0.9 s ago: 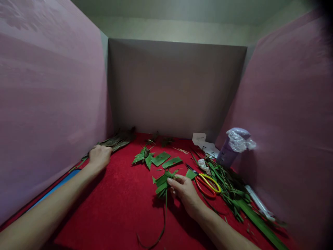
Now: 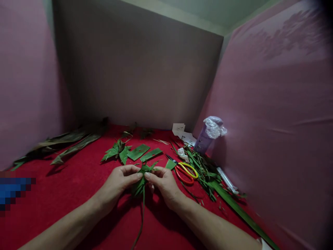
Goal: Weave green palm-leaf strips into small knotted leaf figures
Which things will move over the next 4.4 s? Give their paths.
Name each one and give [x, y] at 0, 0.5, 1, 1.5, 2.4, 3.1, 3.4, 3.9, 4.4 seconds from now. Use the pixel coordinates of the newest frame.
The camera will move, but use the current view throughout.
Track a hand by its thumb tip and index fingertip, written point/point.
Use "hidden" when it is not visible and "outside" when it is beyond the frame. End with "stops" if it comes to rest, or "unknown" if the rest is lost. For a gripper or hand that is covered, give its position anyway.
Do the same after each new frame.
left hand: [144, 174]/[143, 175] [143, 171]/[142, 172] [147, 167]/[145, 170] [148, 170]/[147, 173] [146, 174]/[146, 171] [134, 182]/[148, 188] [133, 181]/[140, 184] [131, 183]/[143, 187] [129, 179]/[140, 179]
right hand: [145, 173]/[149, 179] [144, 174]/[147, 179] [146, 172]/[148, 176] [152, 165]/[156, 172] [150, 168]/[153, 172] [152, 180]/[150, 174] [155, 179]/[151, 175] [154, 182]/[149, 179] [159, 193]/[156, 170]

